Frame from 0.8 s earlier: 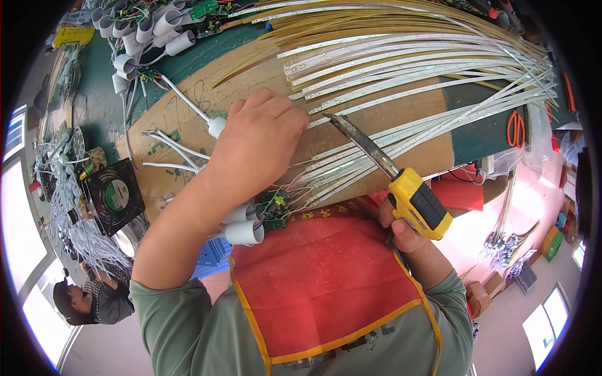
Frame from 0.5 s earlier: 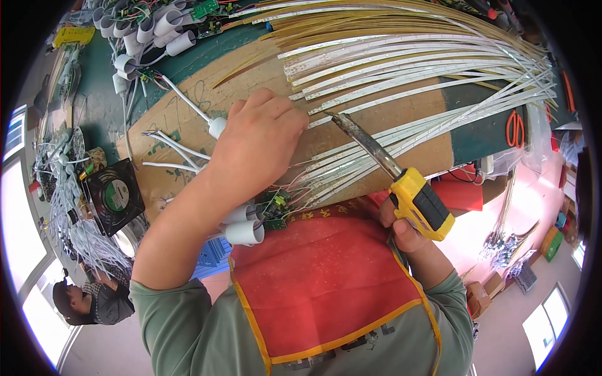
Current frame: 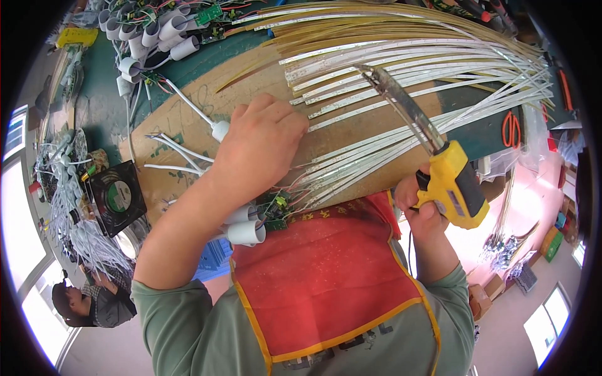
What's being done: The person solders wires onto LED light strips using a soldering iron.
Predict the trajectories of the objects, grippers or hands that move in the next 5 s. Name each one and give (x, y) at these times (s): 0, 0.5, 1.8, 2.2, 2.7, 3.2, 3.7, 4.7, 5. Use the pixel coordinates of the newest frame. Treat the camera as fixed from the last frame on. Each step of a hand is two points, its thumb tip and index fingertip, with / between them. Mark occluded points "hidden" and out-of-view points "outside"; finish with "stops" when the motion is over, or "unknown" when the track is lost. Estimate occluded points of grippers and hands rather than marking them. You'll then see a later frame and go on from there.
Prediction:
yellow soldering gun: (449, 171) (452, 146) (448, 141) (446, 139) (447, 142) (446, 142) (445, 145) (442, 149) (435, 156)
white socket with cable and driver board: (221, 131) hidden (215, 153) stops
white socket with cable and driver board: hidden hidden (118, 86) (207, 119) (224, 122) (226, 115) (213, 124) (210, 124) (222, 126)
long white LED strip: (414, 94) (422, 93) (410, 129) stops
long white LED strip: (412, 80) (412, 80) (412, 80) (412, 80) (412, 80) (429, 80) (424, 84) (410, 83) (408, 82)
left hand: (296, 135)/(299, 130) (287, 146)/(288, 134) (154, 81)/(150, 74) (276, 126)/(278, 118) (299, 131)/(299, 123) (309, 127)/(306, 115) (284, 134)/(285, 126) (275, 142)/(277, 134) (280, 160)/(294, 139)
right hand: (428, 218)/(418, 158) (437, 187)/(421, 140) (435, 181)/(419, 139) (432, 182)/(417, 137) stops

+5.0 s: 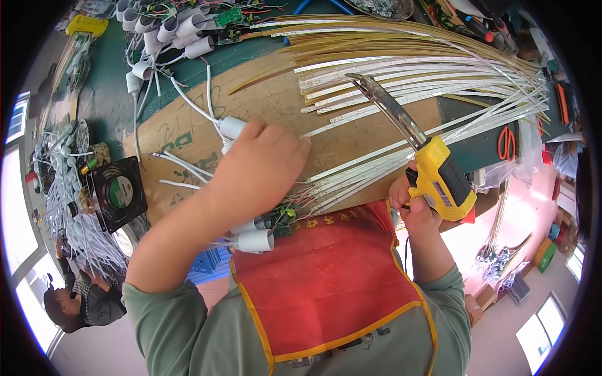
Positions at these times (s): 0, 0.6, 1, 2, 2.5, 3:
yellow soldering gun: (435, 166) (430, 172) (398, 197) (390, 198) (389, 192) (390, 186)
white socket with cable and driver board: (232, 128) (219, 124) (217, 124) (219, 125) (218, 124) hidden
left hand: (288, 164)/(302, 145) (284, 144)/(287, 139) (286, 141)/(284, 137) stops
right hand: (414, 208)/(408, 157) (410, 212)/(404, 167) (379, 229)/(379, 224) (374, 230)/(373, 218) (373, 226)/(374, 225) (380, 225)/(373, 199)

